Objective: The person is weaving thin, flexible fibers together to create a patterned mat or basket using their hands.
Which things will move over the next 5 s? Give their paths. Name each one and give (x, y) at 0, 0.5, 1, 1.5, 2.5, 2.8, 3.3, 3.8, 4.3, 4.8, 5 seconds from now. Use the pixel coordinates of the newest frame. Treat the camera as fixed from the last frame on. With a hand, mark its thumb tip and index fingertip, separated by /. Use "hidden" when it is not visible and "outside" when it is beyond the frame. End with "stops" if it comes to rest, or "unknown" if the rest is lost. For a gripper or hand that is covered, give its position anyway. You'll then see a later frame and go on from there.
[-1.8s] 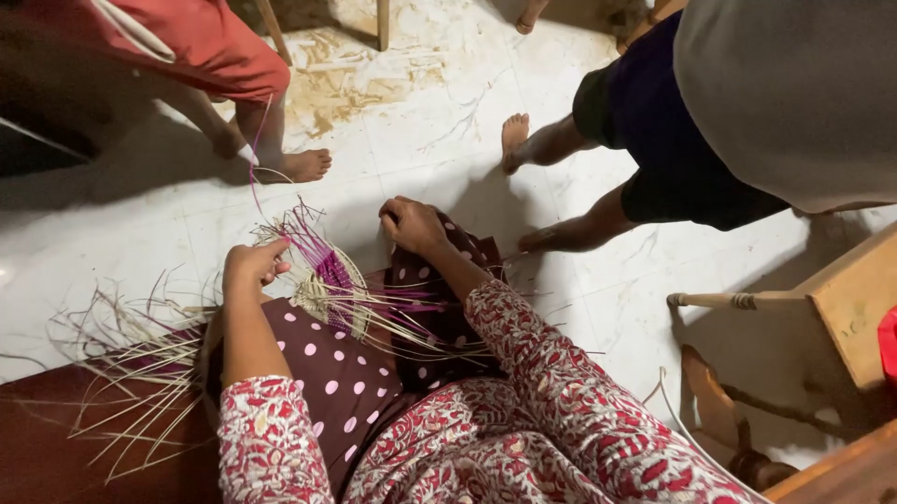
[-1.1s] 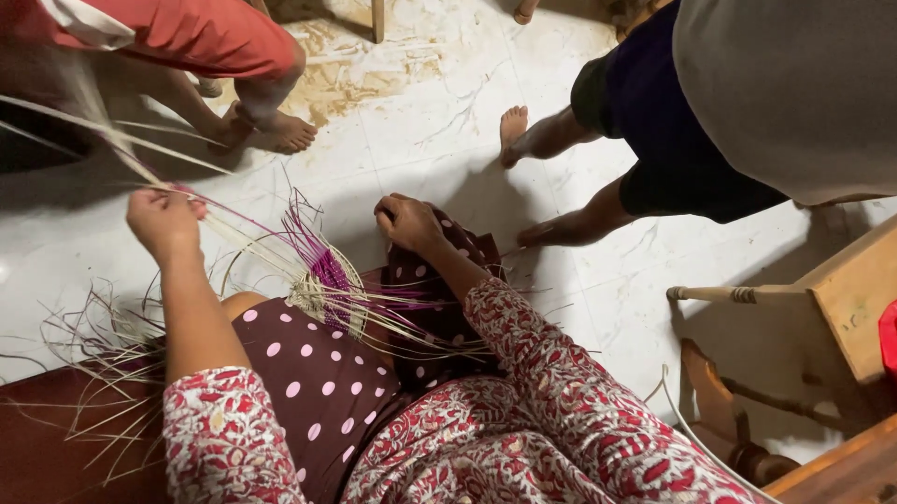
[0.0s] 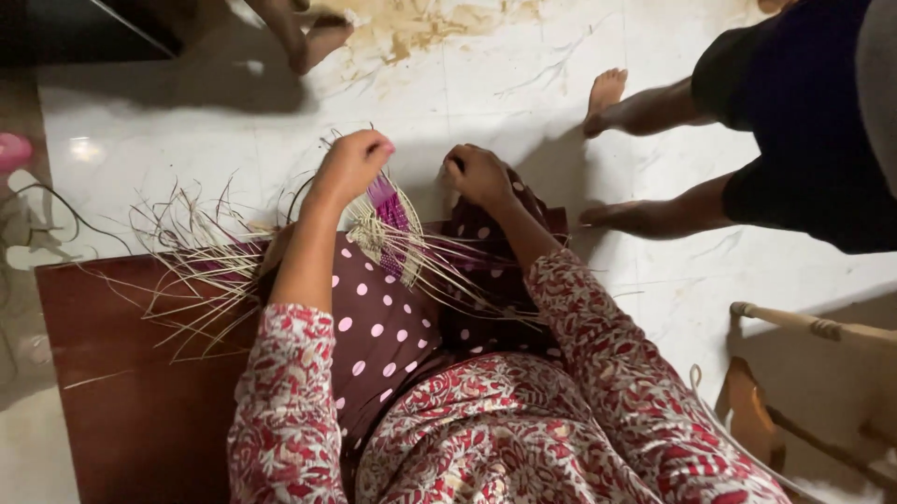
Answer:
thin cream fiber strand: hidden hidden hidden hidden hidden hidden hidden hidden (386, 138) (399, 183) (392, 183)
left hand: (389, 147)/(392, 147) (401, 182)/(404, 184) (389, 191)/(393, 184) (389, 184)/(386, 182) (401, 171)/(400, 179) (396, 165)/(404, 163) (396, 166)/(396, 165) (407, 183)/(397, 187) (391, 188)/(393, 190) (397, 187)/(390, 192) (392, 183)/(391, 183)
right hand: (449, 162)/(446, 157) (438, 174)/(438, 170) (409, 182)/(411, 192) (398, 179)/(405, 193) (457, 117)/(446, 118) (403, 177)/(405, 191) (399, 181)/(402, 192) (427, 155)/(425, 163) (396, 157)/(389, 163) (397, 184)/(402, 199) (392, 182)/(401, 200)

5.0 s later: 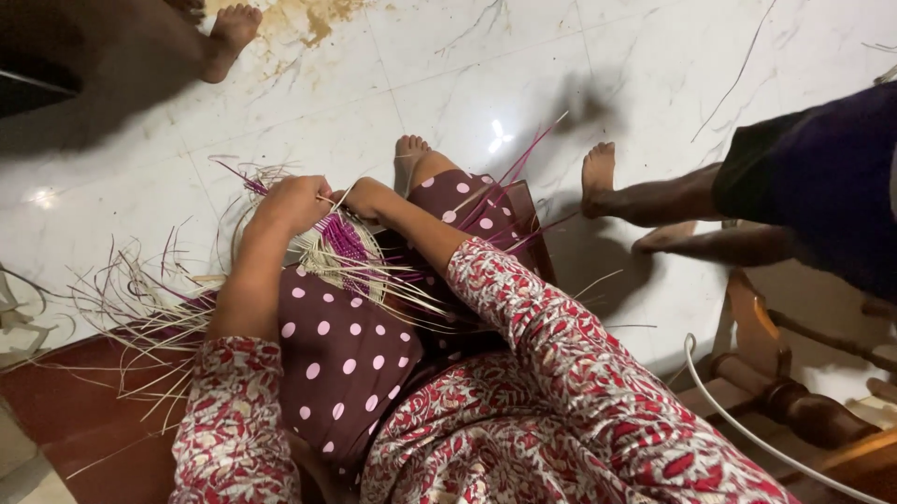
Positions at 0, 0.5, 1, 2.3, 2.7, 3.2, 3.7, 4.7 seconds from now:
thin cream fiber strand: (331, 200) (358, 185) (353, 174) (362, 172) (356, 172) (349, 172) (359, 151) (352, 177)
left hand: (327, 205)/(329, 203) (334, 208)/(327, 202) (344, 214)/(333, 204) (338, 210)/(323, 195) (341, 197)/(335, 205) (338, 200)/(332, 201) (334, 187)/(330, 191) (338, 204)/(331, 195)
right hand: (332, 197)/(348, 212) (337, 193)/(348, 204) (361, 141)/(369, 155) (345, 157)/(351, 168) (350, 31)/(342, 55) (348, 207)/(363, 211) (388, 70)/(387, 82) (330, 160)/(346, 177)

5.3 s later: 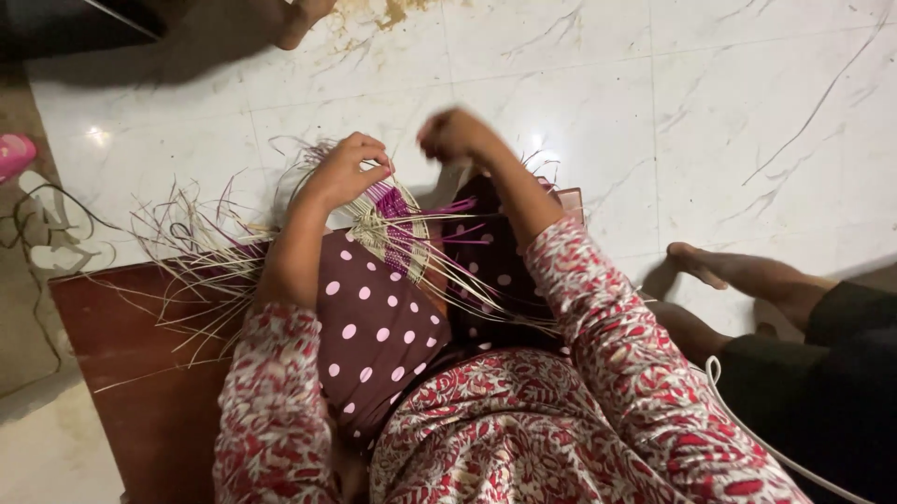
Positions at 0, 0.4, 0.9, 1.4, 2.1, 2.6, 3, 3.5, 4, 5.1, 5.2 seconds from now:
purple and cream woven mat: (392, 220) (390, 220) (390, 224) (384, 243) (381, 233) (374, 225) (383, 228) (383, 220) (381, 226) (389, 224) (389, 223)
left hand: (386, 176)/(387, 169) (358, 218)/(358, 219) (352, 220)/(354, 222) (321, 234)/(321, 228) (335, 214)/(337, 214) (333, 220)/(339, 218) (337, 216)/(338, 217) (342, 219)/(343, 216) (345, 227)/(350, 231) stops
right hand: (421, 144)/(421, 145) (389, 171)/(393, 177) (384, 174)/(384, 171) (358, 222)/(356, 216) (358, 207)/(357, 205) (349, 202)/(349, 204) (361, 212)/(362, 209) (352, 193)/(358, 194) (354, 153)/(357, 147) (389, 175)/(394, 179) (388, 176)/(394, 179)

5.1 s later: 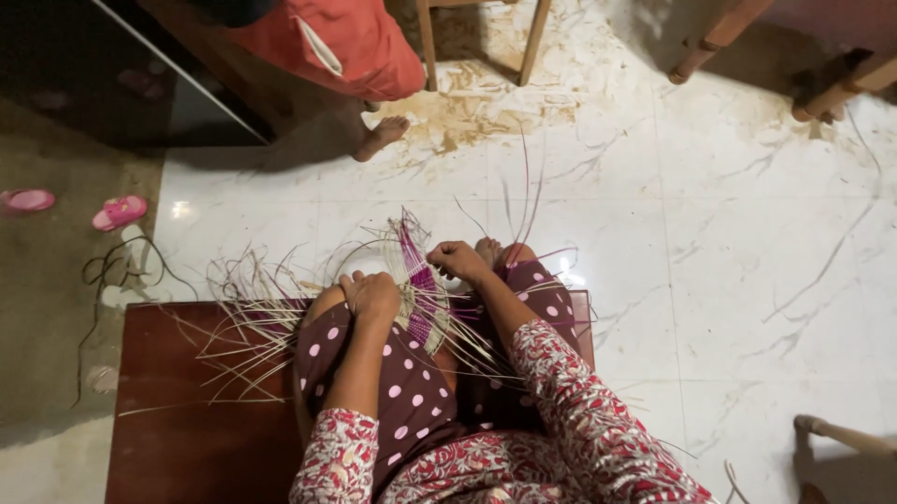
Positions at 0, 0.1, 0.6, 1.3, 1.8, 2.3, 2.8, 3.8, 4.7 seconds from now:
left hand: (385, 290)/(387, 299) (388, 291)/(387, 297) (385, 290)/(384, 292) (386, 294)/(388, 295) (387, 288)/(389, 296) (389, 285)/(390, 291) (376, 306)/(365, 319) (386, 284)/(383, 290) (380, 283)/(385, 287)

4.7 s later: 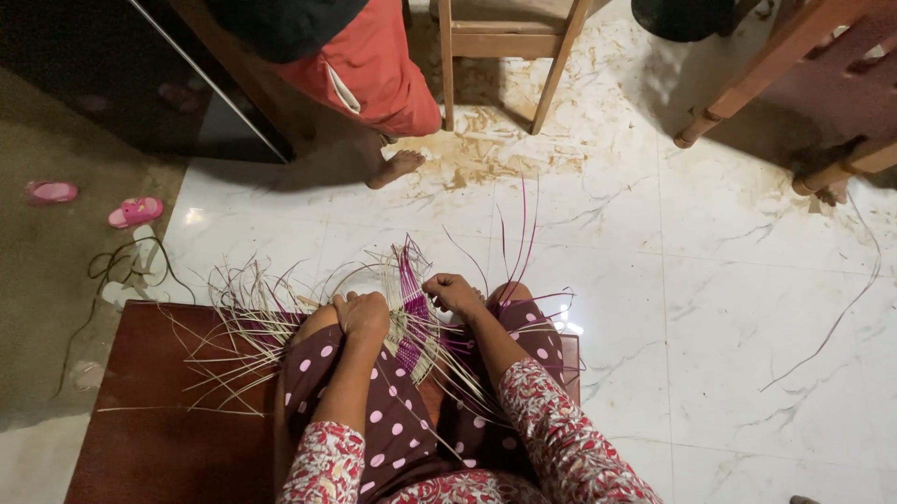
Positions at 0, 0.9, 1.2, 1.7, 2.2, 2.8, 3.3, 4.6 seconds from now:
purple and cream woven mat: (412, 326) (413, 324) (412, 323) (413, 334) (410, 338) (402, 342) (402, 345) (412, 337)
left hand: (372, 308)/(377, 313) (373, 308)/(376, 312) (372, 302)/(374, 308) (376, 306)/(376, 310) (377, 305)/(377, 307) (328, 311)/(331, 303) (274, 373)/(274, 382) (316, 316)/(320, 339)
right hand: (421, 288)/(425, 293) (424, 288)/(424, 290) (422, 285)/(423, 287) (424, 295)/(424, 295) (425, 302)/(428, 302) (422, 307)/(429, 305) stops

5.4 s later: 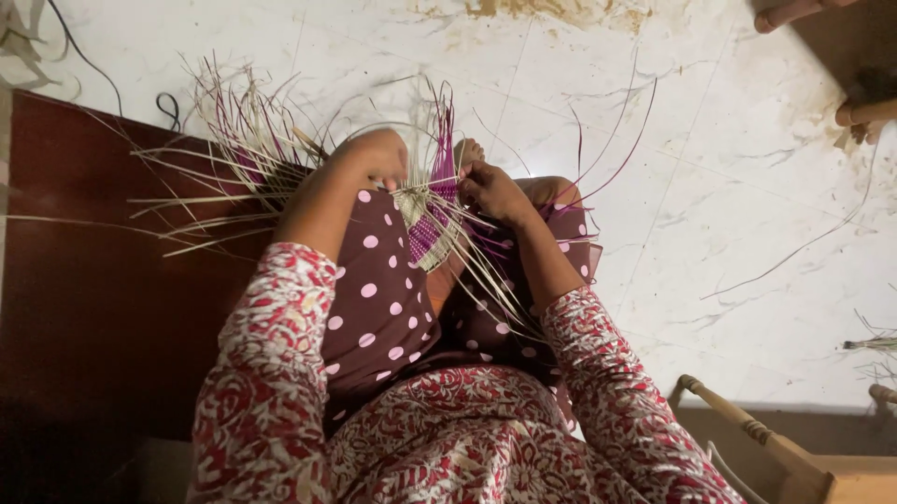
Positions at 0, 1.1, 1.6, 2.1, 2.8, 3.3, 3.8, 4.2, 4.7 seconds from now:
purple and cream woven mat: (433, 217) (443, 224) (433, 231) (420, 224) (432, 227) (444, 237) (440, 229) (448, 223) (448, 216)
right hand: (461, 185)/(459, 183) (398, 166)/(407, 175) (401, 177)/(420, 192) (407, 173)/(415, 172) (400, 186)/(414, 177) (412, 187)/(424, 188) (414, 192)/(420, 184) (415, 195)/(424, 193) (404, 165)/(419, 162)

